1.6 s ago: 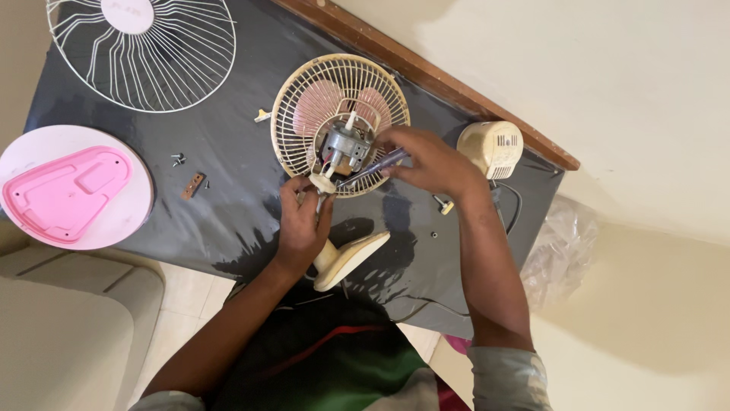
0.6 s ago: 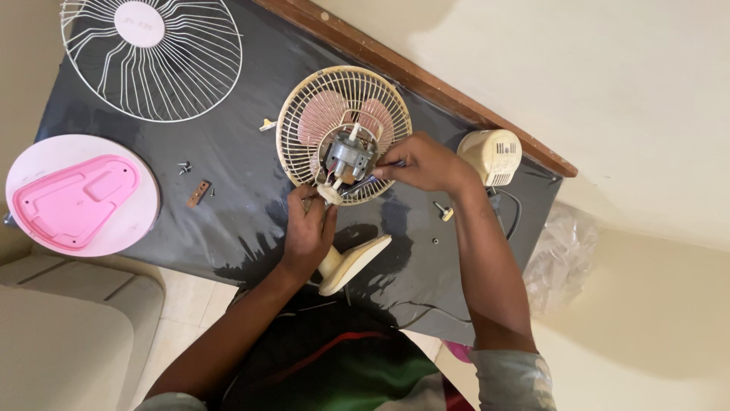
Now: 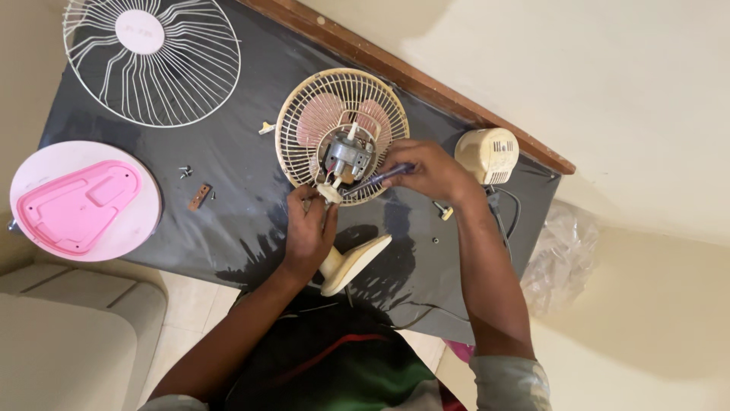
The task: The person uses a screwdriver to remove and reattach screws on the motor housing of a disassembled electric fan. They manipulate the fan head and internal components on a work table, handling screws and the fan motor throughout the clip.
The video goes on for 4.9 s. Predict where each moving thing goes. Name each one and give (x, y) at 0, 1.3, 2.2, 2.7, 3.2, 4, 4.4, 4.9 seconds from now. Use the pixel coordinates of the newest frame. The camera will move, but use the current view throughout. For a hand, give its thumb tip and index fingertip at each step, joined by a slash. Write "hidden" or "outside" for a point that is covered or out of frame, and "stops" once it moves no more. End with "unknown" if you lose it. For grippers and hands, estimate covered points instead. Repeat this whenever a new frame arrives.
blue-handled screwdriver: (379, 178) (376, 172) (404, 176) (425, 210) (356, 200) (347, 204) (351, 190) (345, 191)
white plastic gear with metal link: (330, 194) (330, 193) (333, 192) (355, 188) (352, 184) (349, 184) (346, 180) (347, 174)
right hand: (385, 187)/(382, 175) (380, 179)/(374, 166) (408, 183)/(408, 170) (428, 222)/(425, 210) (347, 200)/(360, 169) (350, 199)/(357, 178) (359, 197)/(356, 172) (355, 194)/(356, 169)

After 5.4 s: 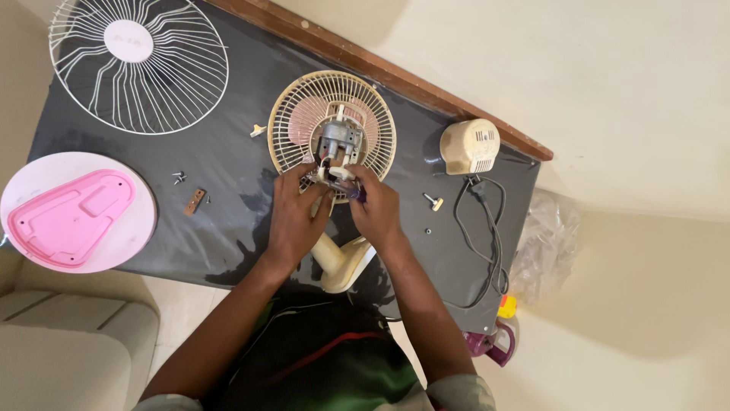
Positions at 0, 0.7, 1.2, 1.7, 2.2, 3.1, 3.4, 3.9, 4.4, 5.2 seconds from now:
blue-handled screwdriver: (342, 188) (445, 213) (438, 227) (407, 270) (457, 263) (458, 213) (467, 223) (508, 227) (419, 206) (404, 204)
white plastic gear with metal link: (339, 174) (436, 193) (427, 206) (399, 245) (421, 237) (440, 209) (452, 216) (489, 222) (403, 209) (389, 206)
left hand: (329, 196)/(328, 186) (325, 196)/(321, 192) (326, 197)/(322, 189) (386, 236)/(393, 214) (397, 259)/(395, 240) (323, 199)/(322, 187) (312, 206)/(312, 198) (322, 197)/(318, 193) (325, 192)/(316, 194) (322, 193)/(317, 200)
right hand: (350, 188)/(351, 165) (432, 201)/(449, 192) (423, 211)/(439, 210) (395, 246)/(413, 250) (423, 248)/(432, 236) (441, 217)/(451, 213) (451, 221)/(464, 220) (488, 226)/(500, 228) (403, 211)/(409, 209) (388, 211)/(397, 210)

